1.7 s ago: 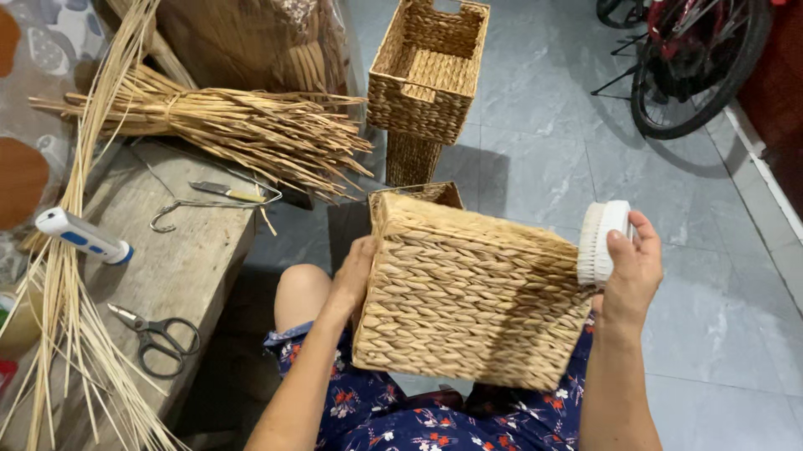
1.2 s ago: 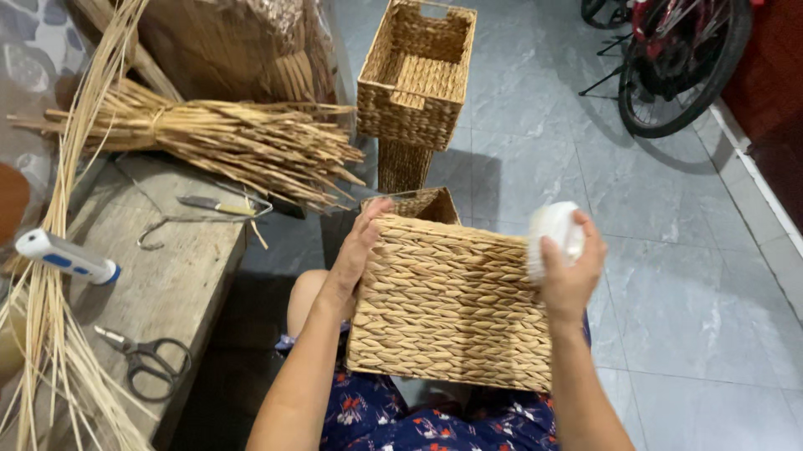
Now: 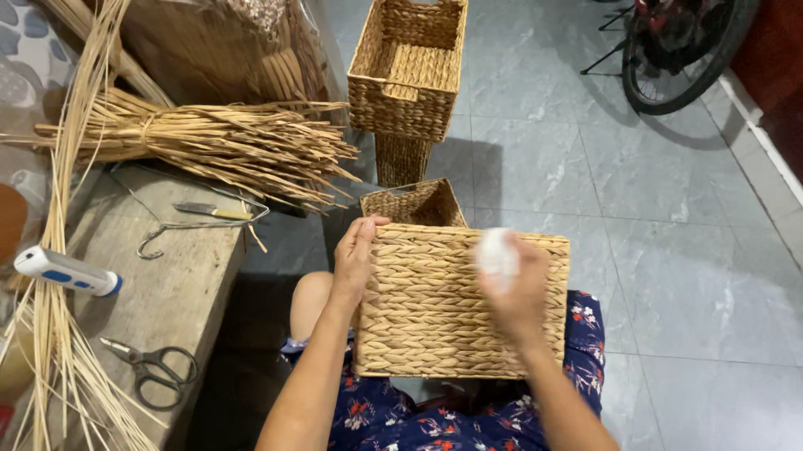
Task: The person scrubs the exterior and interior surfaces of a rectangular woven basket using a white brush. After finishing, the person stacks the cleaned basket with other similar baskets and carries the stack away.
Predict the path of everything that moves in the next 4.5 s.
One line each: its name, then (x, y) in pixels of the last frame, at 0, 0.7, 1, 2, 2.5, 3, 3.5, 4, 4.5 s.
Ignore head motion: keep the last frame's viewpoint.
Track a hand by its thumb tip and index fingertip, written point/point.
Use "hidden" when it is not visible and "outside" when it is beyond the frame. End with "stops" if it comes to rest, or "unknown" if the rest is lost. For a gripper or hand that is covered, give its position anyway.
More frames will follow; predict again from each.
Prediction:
white scrub brush: (497, 257) (491, 293) (549, 304) (403, 329) (564, 315) (425, 295) (453, 270) (570, 264) (436, 255)
right hand: (483, 274)/(512, 237) (481, 306)/(509, 270) (528, 311)/(567, 281) (400, 348)/(414, 303) (546, 321)/(581, 289) (418, 314)/(434, 273) (446, 281)/(475, 248) (547, 259)/(591, 235) (429, 271)/(447, 231)

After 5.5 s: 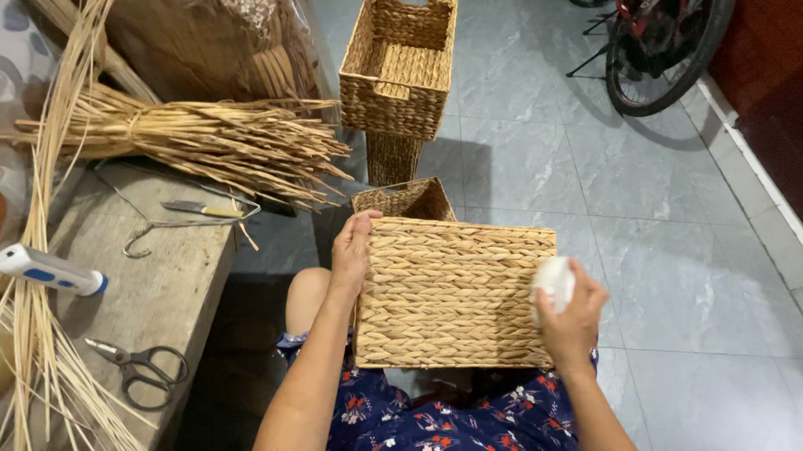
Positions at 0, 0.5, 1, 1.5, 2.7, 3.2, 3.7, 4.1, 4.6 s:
white scrub brush: (553, 286) (381, 330) (492, 326) (526, 300) (386, 270) (522, 258) (514, 264) (442, 290) (559, 306)
right hand: (531, 290)/(567, 259) (381, 351)/(389, 304) (483, 336)/(510, 298) (507, 311)/(538, 276) (384, 290)/(396, 245) (506, 267)/(543, 237) (496, 278)/(527, 244) (436, 306)/(457, 268) (535, 309)/(570, 279)

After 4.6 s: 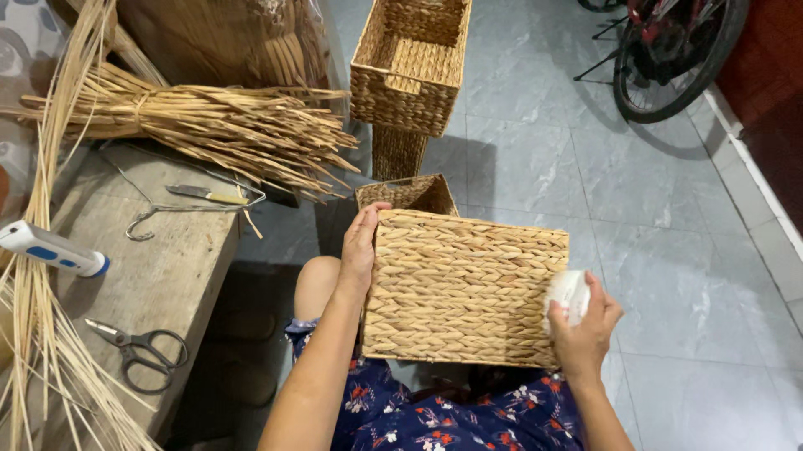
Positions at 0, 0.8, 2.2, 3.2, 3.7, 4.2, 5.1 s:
white scrub brush: (567, 298) (565, 309) (600, 295) (570, 284) (446, 323) (393, 328) (492, 301)
left hand: (371, 208)/(388, 206) (368, 211)/(385, 208) (352, 259)/(362, 264) (367, 291)/(347, 253) (364, 311)/(354, 264) (368, 301)/(359, 259) (365, 300)/(355, 255)
right hand: (543, 301)/(579, 272) (552, 321)/(581, 288) (623, 293)/(597, 253) (565, 294)/(583, 258) (437, 334)/(460, 337) (391, 334)/(396, 322) (482, 317)/(498, 312)

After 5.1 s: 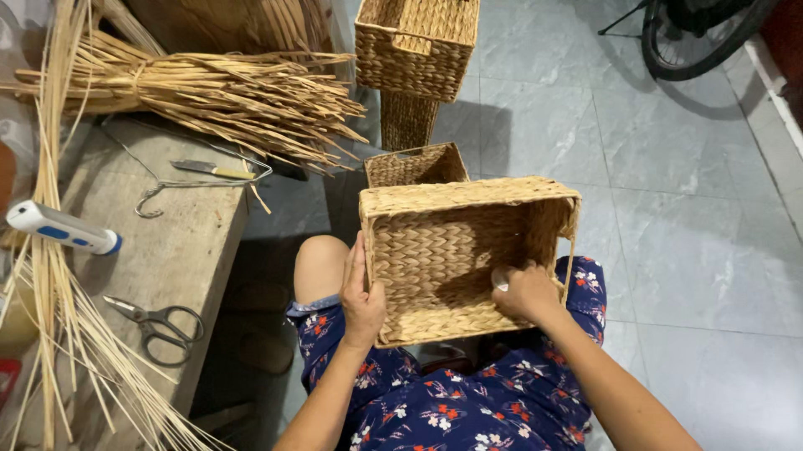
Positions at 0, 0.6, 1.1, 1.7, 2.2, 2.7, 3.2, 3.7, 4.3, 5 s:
rectangular woven basket: (465, 261) (464, 268) (467, 265) (470, 268) (466, 270) (473, 256) (451, 250) (452, 257) (468, 241) (461, 246)
white scrub brush: (501, 281) (497, 288) (426, 310) (402, 308) (412, 308) (500, 287) (482, 300) (483, 306) (466, 300) (450, 294)
left hand: (370, 280)/(360, 233) (369, 282)/(359, 235) (372, 281)/(360, 237) (373, 284)/(361, 239) (370, 284)/(359, 238) (375, 260)/(372, 205) (439, 168)/(504, 130) (419, 213)/(389, 145) (408, 254)/(389, 194) (402, 255)/(383, 195)
right hand: (490, 296)/(507, 292) (483, 298)/(496, 294) (427, 328)/(427, 297) (407, 312)/(416, 306) (414, 320)/(418, 306) (498, 297)/(501, 277) (481, 310)/(489, 279) (478, 314)/(483, 287) (423, 312)/(431, 305) (453, 308)/(464, 309)

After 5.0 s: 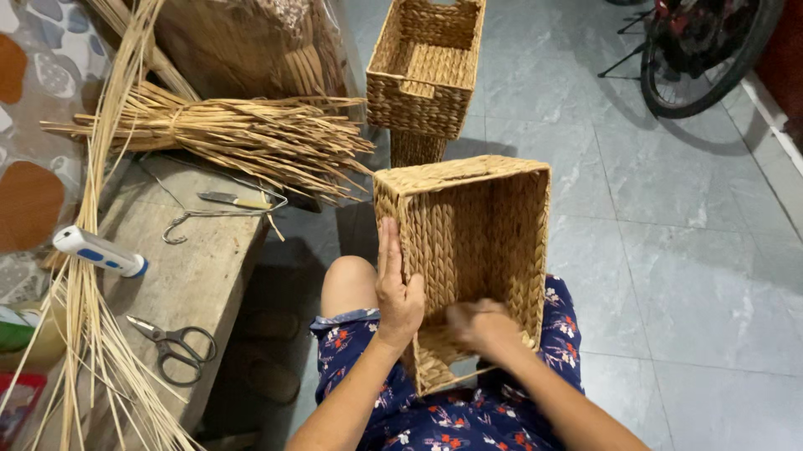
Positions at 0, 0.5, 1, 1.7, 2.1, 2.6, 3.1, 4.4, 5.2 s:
rectangular woven basket: (463, 266) (465, 266) (463, 273) (458, 276) (466, 269) (456, 288) (466, 300) stops
white scrub brush: (459, 319) (437, 329) (431, 335) (489, 326) (488, 326) (449, 322) (511, 304) (434, 345) (496, 319)
left hand: (409, 275)/(390, 220) (412, 275)/(393, 220) (411, 273)/(392, 220) (408, 278)/(381, 230) (421, 344)/(401, 290) (405, 274)/(458, 239) (408, 270)/(462, 246) (389, 273)/(399, 243) (385, 280)/(390, 251)
right hand: (463, 334)/(473, 334) (445, 334)/(454, 334) (435, 342)/(443, 337) (479, 336)/(482, 314) (487, 334)/(489, 311) (450, 326)/(450, 310) (495, 304)/(507, 308) (427, 347)/(443, 348) (480, 320)/(504, 330)

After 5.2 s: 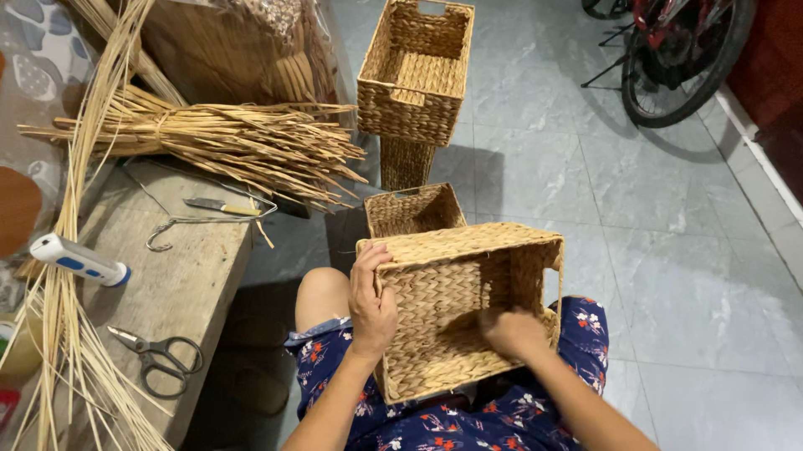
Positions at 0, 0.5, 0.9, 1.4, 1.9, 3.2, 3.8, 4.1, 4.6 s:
rectangular woven basket: (463, 307) (462, 310) (461, 309) (462, 320) (472, 317) (475, 317) (471, 291) stops
white scrub brush: (491, 323) (440, 346) (492, 333) (460, 350) (516, 336) (430, 274) (434, 271) (500, 294) (428, 296)
left hand: (381, 288)/(386, 259) (381, 289)/(384, 257) (389, 313)/(375, 267) (394, 273)/(426, 221) (402, 271)/(435, 223) (388, 305)/(402, 255) (382, 312)/(390, 262) (381, 311)/(390, 261) (390, 303)/(397, 254)
right hand: (475, 324)/(498, 334) (435, 358)/(447, 351) (487, 336)/(493, 322) (461, 368)/(460, 339) (514, 359)/(519, 337) (427, 285)/(456, 268) (430, 291)/(458, 264) (476, 299)/(511, 275) (421, 316)/(442, 286)

